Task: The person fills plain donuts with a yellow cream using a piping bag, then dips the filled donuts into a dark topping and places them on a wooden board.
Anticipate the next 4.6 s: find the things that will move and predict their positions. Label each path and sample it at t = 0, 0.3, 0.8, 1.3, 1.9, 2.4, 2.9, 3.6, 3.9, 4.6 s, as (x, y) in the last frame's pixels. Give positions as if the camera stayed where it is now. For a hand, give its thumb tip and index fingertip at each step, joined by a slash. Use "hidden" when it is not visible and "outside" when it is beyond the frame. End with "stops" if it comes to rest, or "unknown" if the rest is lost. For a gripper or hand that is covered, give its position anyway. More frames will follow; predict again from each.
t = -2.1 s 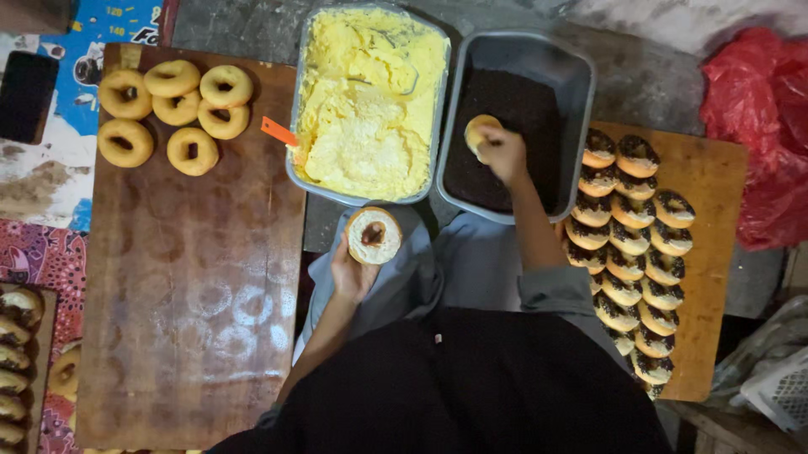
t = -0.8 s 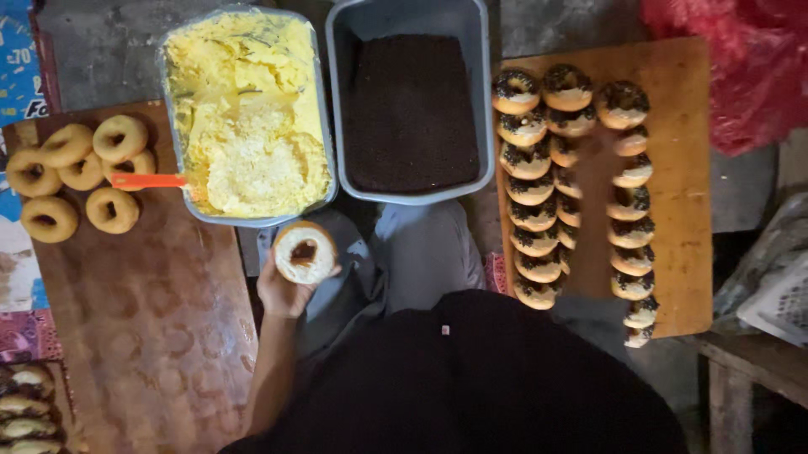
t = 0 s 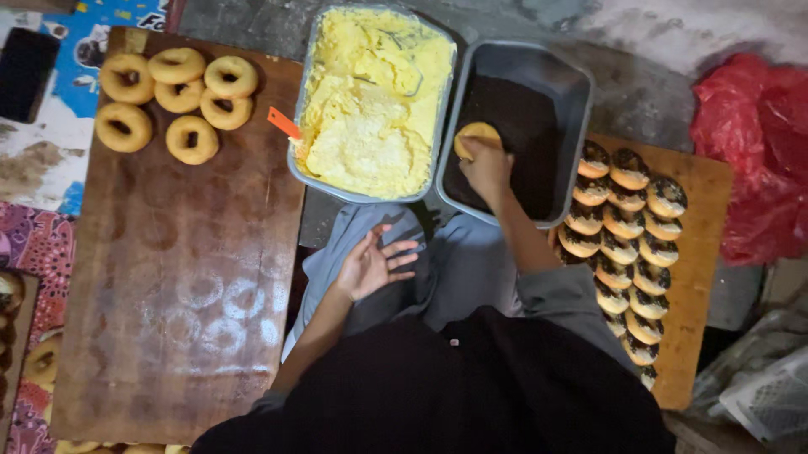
cream-coated ring donut: (477, 140) (512, 166) (696, 185) (652, 175) stops
golden ring donut: (175, 66) (175, 66) (175, 66) (175, 66) (175, 66) (138, 78) (271, 220) (327, 261) (360, 147) (334, 189)
golden ring donut: (231, 77) (231, 77) (231, 77) (231, 77) (231, 77) (231, 77) (245, 203) (318, 262) (307, 241) (314, 232)
left hand: (369, 234)/(391, 228) (366, 234)/(390, 228) (373, 223)/(402, 221) (363, 229)/(392, 225) (146, 150)/(146, 150) (187, 69)/(164, 69) (248, 220)/(220, 215) (282, 262)/(315, 248) (263, 248)/(292, 235) (271, 238)/(298, 224)
right hand: (473, 149)/(476, 134) (538, 167)/(528, 155) (713, 196)/(726, 189) (674, 195)/(679, 185) (559, 208)/(561, 202) (543, 224)/(548, 217) (388, 226)/(387, 204) (317, 297)/(304, 267) (347, 175)/(337, 153) (328, 217)/(321, 197)

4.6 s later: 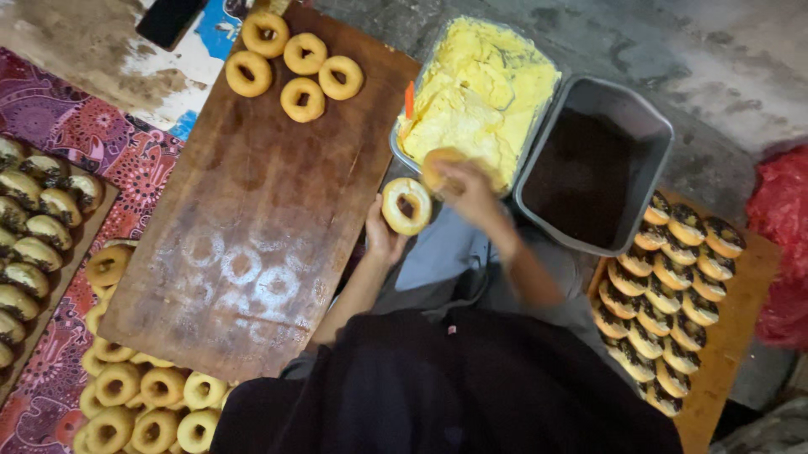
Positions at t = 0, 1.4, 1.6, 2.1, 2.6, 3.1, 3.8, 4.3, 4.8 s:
golden ring donut: (443, 170) (474, 225) (513, 210) (586, 174) (573, 213) (723, 438) outside outside outside
golden ring donut: (407, 206) (452, 218) (445, 224) (442, 245) (448, 262) (438, 240) (449, 238) (476, 292) (550, 189)
left hand: (378, 197)/(404, 191) (444, 228)/(459, 210) (425, 223)/(450, 214) (421, 233)/(445, 230) (432, 246)/(456, 249) (435, 226)/(456, 227) (456, 226)/(474, 228) (478, 261)/(487, 266) (448, 234)/(471, 241)
right hand: (438, 190)/(438, 170) (475, 248)/(487, 219) (502, 225)/(518, 202) (584, 183)/(584, 164) (599, 222)/(595, 210) outside/(736, 445) outside (539, 307)/(541, 294) (559, 186)/(567, 179)

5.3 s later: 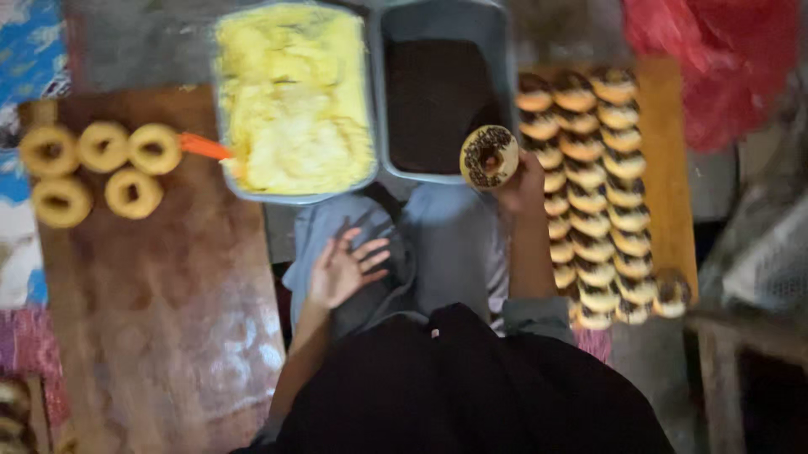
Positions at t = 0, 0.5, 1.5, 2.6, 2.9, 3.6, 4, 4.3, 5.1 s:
golden ring donut: (489, 158) (644, 239) (516, 150) (674, 242) (692, 242) hidden hidden hidden hidden
golden ring donut: (48, 151) (48, 151) (48, 151) (48, 151) (48, 151) (48, 151) (48, 151) (60, 136) (164, 192)
golden ring donut: (61, 202) (61, 202) (61, 202) (61, 202) (61, 202) (61, 202) (61, 202) (66, 191) (156, 245)
golden ring donut: (104, 146) (104, 146) (104, 146) (104, 146) (104, 146) (104, 146) (104, 146) (105, 131) (207, 209)
golden ring donut: (133, 194) (133, 194) (133, 194) (133, 194) (133, 194) (133, 194) (133, 194) (133, 194) (226, 257)
left hand: (328, 240)/(356, 232) (335, 223)/(365, 216) (337, 230)/(371, 221) (337, 225)/(369, 217) (340, 223)/(372, 215) (237, 283)/(258, 265) (118, 181)/(76, 188) (105, 133)/(47, 140) (198, 200)/(151, 190)
right hand: (519, 153)/(502, 144) (660, 257)/(652, 233) (540, 148)/(530, 136) (712, 254)/(710, 252) (683, 232)/(678, 228) (444, 131)/(445, 117) (449, 125)/(450, 121) (455, 128)/(454, 124) (449, 123)/(451, 120)

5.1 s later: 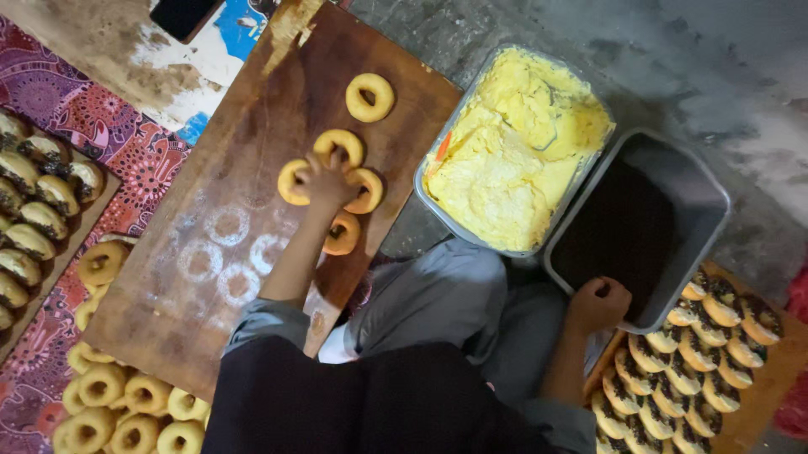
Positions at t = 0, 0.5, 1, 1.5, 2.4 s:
golden ring donut: (362, 190) (362, 197) (415, 247) (482, 310) (418, 284)
golden ring donut: (369, 97) (375, 101) (362, 196) (516, 307) (519, 190)
left hand: (361, 178)/(335, 143) (384, 132)/(370, 102) (380, 215)/(365, 200) (468, 309)/(499, 304) (412, 293)/(422, 273)
right hand: (604, 283)/(606, 281) (602, 289)/(602, 288) (595, 288)/(594, 288) (539, 318)/(541, 301) (502, 211)/(502, 194)

